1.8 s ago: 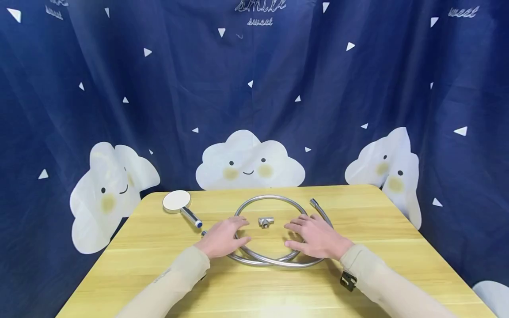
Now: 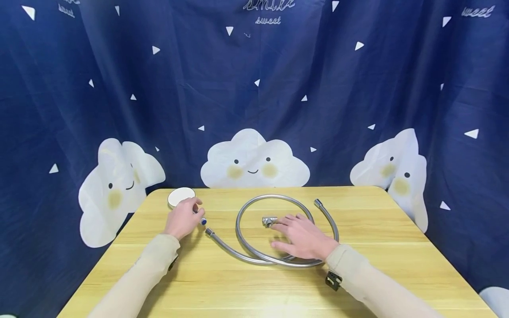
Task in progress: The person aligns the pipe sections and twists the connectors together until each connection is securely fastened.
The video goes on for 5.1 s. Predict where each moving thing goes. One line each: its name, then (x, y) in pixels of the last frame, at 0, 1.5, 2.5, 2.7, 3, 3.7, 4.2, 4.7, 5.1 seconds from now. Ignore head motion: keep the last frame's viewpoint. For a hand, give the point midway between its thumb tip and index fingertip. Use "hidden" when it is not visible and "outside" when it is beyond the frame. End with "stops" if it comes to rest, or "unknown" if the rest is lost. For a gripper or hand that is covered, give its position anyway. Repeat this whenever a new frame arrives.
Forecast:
left hand: (200, 208) (189, 210) (189, 211) (188, 211) (188, 211) (190, 209) (194, 208) (198, 210) (200, 213)
right hand: (270, 237) (232, 234) (218, 242) (217, 243) (216, 246) stops

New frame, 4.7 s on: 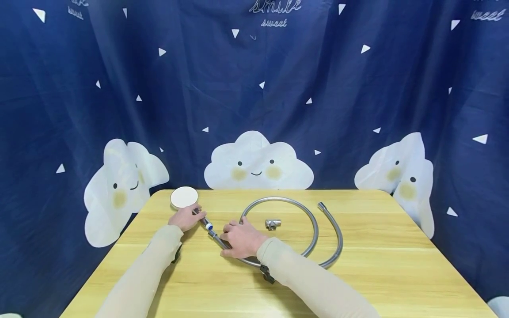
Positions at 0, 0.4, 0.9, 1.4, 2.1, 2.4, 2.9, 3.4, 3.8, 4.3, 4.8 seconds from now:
right hand: (218, 249) (218, 249) (218, 250) (218, 249) (218, 248) (219, 246) (218, 246) (217, 243) (217, 242) (219, 238) (219, 234)

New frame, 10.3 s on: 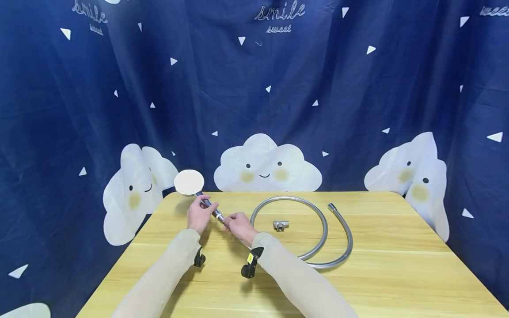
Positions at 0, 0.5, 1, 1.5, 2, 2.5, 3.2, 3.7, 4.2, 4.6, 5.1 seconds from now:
chrome shower head with white face: (193, 188) (193, 187) (192, 186) (192, 186) (192, 185) (193, 180) (194, 176) stops

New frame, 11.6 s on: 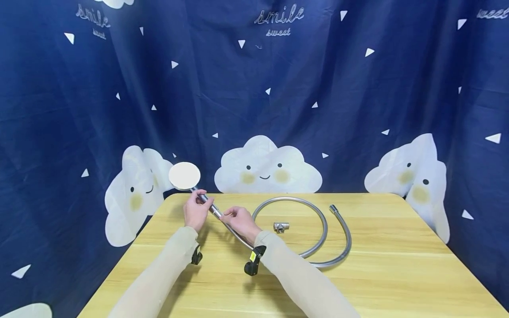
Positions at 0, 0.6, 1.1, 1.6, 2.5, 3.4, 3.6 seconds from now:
chrome shower head with white face: (189, 182) (191, 188) (192, 193) (192, 198) (192, 205) stops
left hand: (208, 195) (207, 200) (207, 204) (207, 208) (207, 215) stops
right hand: (219, 219) (224, 218) (232, 218) (241, 217) (260, 215) (278, 215) (281, 215)

